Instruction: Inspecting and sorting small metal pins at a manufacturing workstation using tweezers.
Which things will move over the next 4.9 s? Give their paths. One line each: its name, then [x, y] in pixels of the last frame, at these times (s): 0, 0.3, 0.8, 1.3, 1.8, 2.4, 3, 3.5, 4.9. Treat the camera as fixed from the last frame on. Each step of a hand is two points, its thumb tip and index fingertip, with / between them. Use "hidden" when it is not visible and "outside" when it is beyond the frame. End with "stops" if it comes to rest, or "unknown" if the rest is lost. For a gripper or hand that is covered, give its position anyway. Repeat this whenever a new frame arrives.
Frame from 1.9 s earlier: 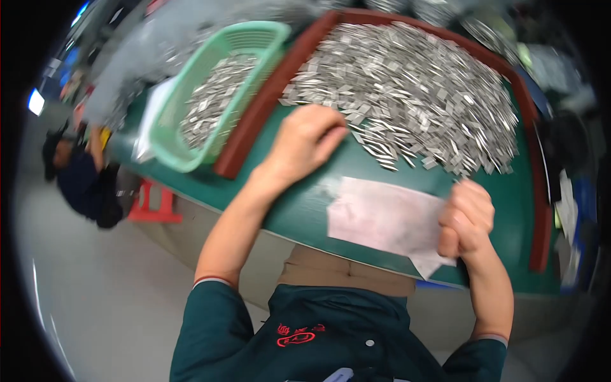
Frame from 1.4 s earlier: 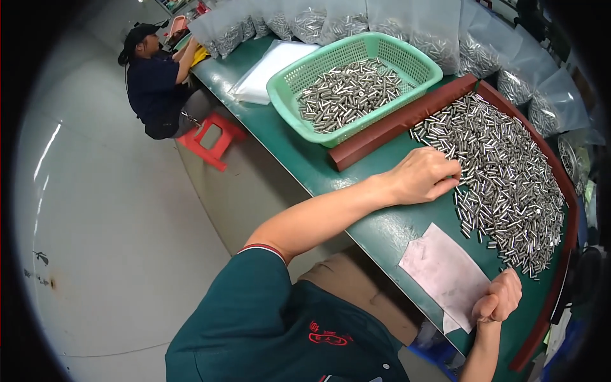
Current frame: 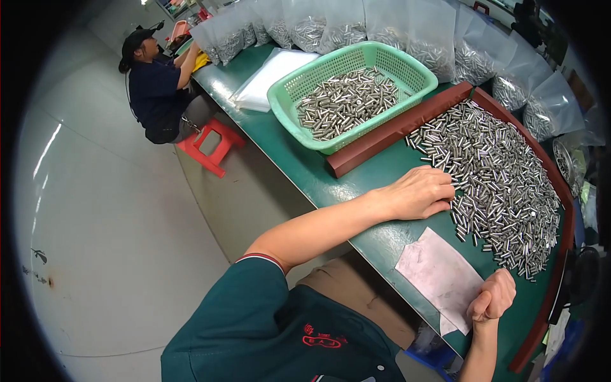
small bunch of steel pins: hidden hidden hidden [477, 213] [466, 215] [467, 213] [463, 209] hidden [463, 227]
left hand: [445, 210]/[443, 201] [443, 209]/[447, 201] [445, 209]/[448, 203] [475, 213]/[478, 212] [465, 217]/[468, 212] [462, 214]/[467, 208] [467, 194]/[466, 207] [457, 243]/[461, 238] [467, 222]/[466, 232]

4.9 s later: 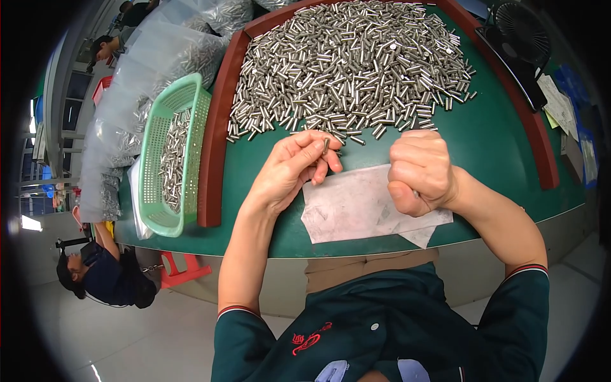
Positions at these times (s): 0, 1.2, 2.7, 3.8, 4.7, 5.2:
small bunch of steel pins: [325, 147] [314, 145] hidden [302, 142] [298, 152] [303, 142]
left hand: [321, 140]/[334, 145] [306, 141]/[313, 140] [307, 137]/[312, 140] [301, 137]/[315, 133] [319, 143]/[317, 143] [298, 135]/[307, 124]

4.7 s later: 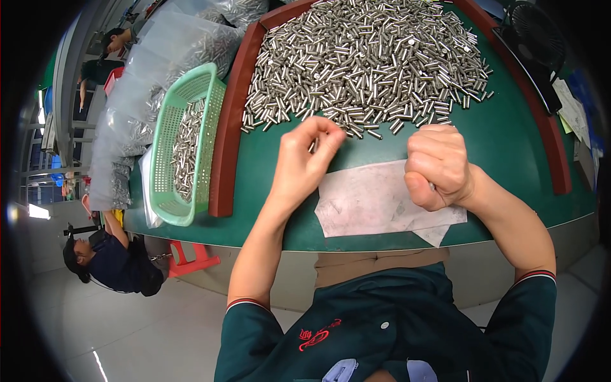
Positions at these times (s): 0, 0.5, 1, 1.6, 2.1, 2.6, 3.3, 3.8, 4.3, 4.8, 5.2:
flat metal tweezers: hidden hidden hidden hidden hidden hidden [405, 139] [386, 172] [386, 172] [382, 176] [380, 178]
small bunch of steel pins: [314, 145] [319, 135] [322, 134] [327, 138] [334, 146] [333, 142] [363, 177] [364, 178] [355, 180] [355, 181] [354, 176]
left hand: [335, 136]/[333, 136] [314, 128]/[324, 117] [319, 129]/[331, 119] [328, 139]/[336, 123] [336, 150]/[345, 133] [332, 142]/[344, 134] [366, 184]/[356, 171] [363, 182]/[350, 180] [364, 182]/[351, 181] [363, 183]/[353, 182] [364, 179]/[354, 177]

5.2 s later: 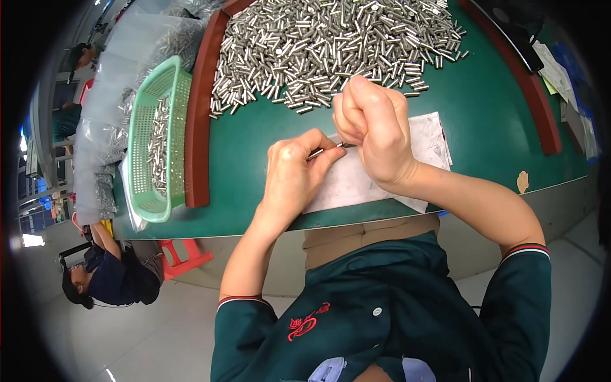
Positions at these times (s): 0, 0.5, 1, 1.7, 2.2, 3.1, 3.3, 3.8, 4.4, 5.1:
flat metal tweezers: [350, 145] [368, 134] [367, 129] [366, 133] [366, 135] [367, 134] [368, 133] [368, 133] [372, 115] [355, 132]
small bunch of steel pins: [327, 149] [278, 133] [306, 116] [288, 121] [265, 127] [267, 129] [272, 110] [275, 114] [332, 143] [335, 145]
left hand: [339, 151]/[328, 150] [268, 113]/[282, 120] [307, 122]/[297, 119] [282, 114]/[295, 116] [286, 111]/[286, 117] [293, 113]/[290, 117] [260, 107]/[271, 106] [268, 109]/[280, 106] [334, 150]/[328, 140] [330, 153]/[320, 152]
right hand: [358, 79]/[369, 126] [368, 54]/[396, 85] [370, 48]/[398, 79] unknown

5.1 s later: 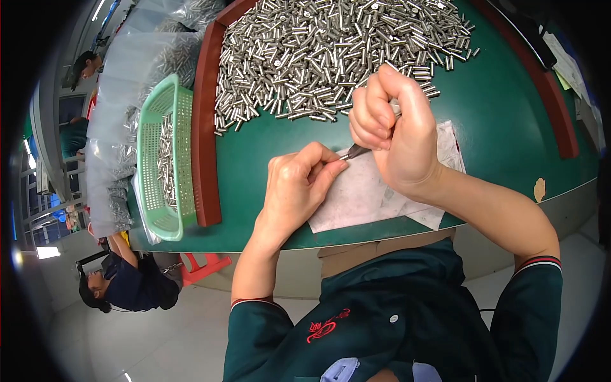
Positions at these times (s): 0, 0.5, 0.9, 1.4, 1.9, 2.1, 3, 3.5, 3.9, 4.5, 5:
flat metal tweezers: [360, 149] [351, 157] [352, 156] [353, 155] [355, 154] [354, 154] [352, 155] [373, 128] hidden hidden hidden
small bunch of steel pins: [342, 158] [343, 158] [325, 149] [302, 138] hidden hidden hidden hidden hidden hidden hidden
left hand: [337, 165]/[327, 165] [340, 165]/[328, 166] [340, 161]/[328, 162] [291, 134]/[308, 127] [171, 143]/[189, 140] [130, 152]/[131, 149] [287, 128]/[286, 120] [275, 122]/[271, 123] [220, 268]/[224, 264] [234, 282]/[236, 276] [243, 288]/[240, 293]
right hand: [379, 72]/[391, 119] [373, 89]/[383, 142] [343, 107]/[351, 146] [368, 78]/[383, 131] [370, 77]/[385, 129] [366, 81]/[385, 130] [367, 79]/[385, 130] [407, 50]/[419, 109] [442, 187]/[457, 162] [453, 167]/[462, 150] [457, 173]/[463, 151]

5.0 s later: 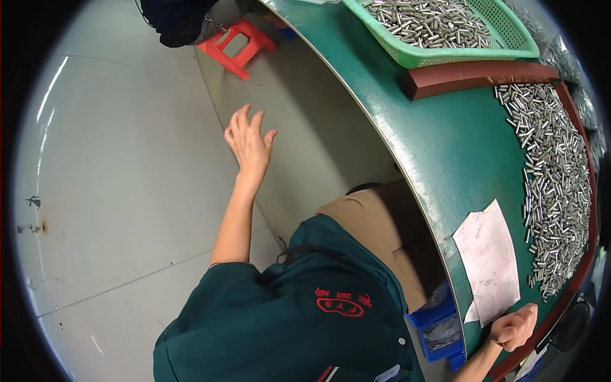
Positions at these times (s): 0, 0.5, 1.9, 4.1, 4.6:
flat metal tweezers: hidden [534, 312] [533, 310] [522, 301] [523, 300]
left hand: [271, 127]/[262, 126] [459, 141]/[478, 141] [520, 195]/[523, 194] [601, 201]/[599, 193] [600, 193]/[597, 191]
right hand: [514, 330]/[510, 321] [488, 316]/[498, 313] [496, 314]/[502, 318] [498, 305]/[500, 314] [501, 303]/[502, 313]

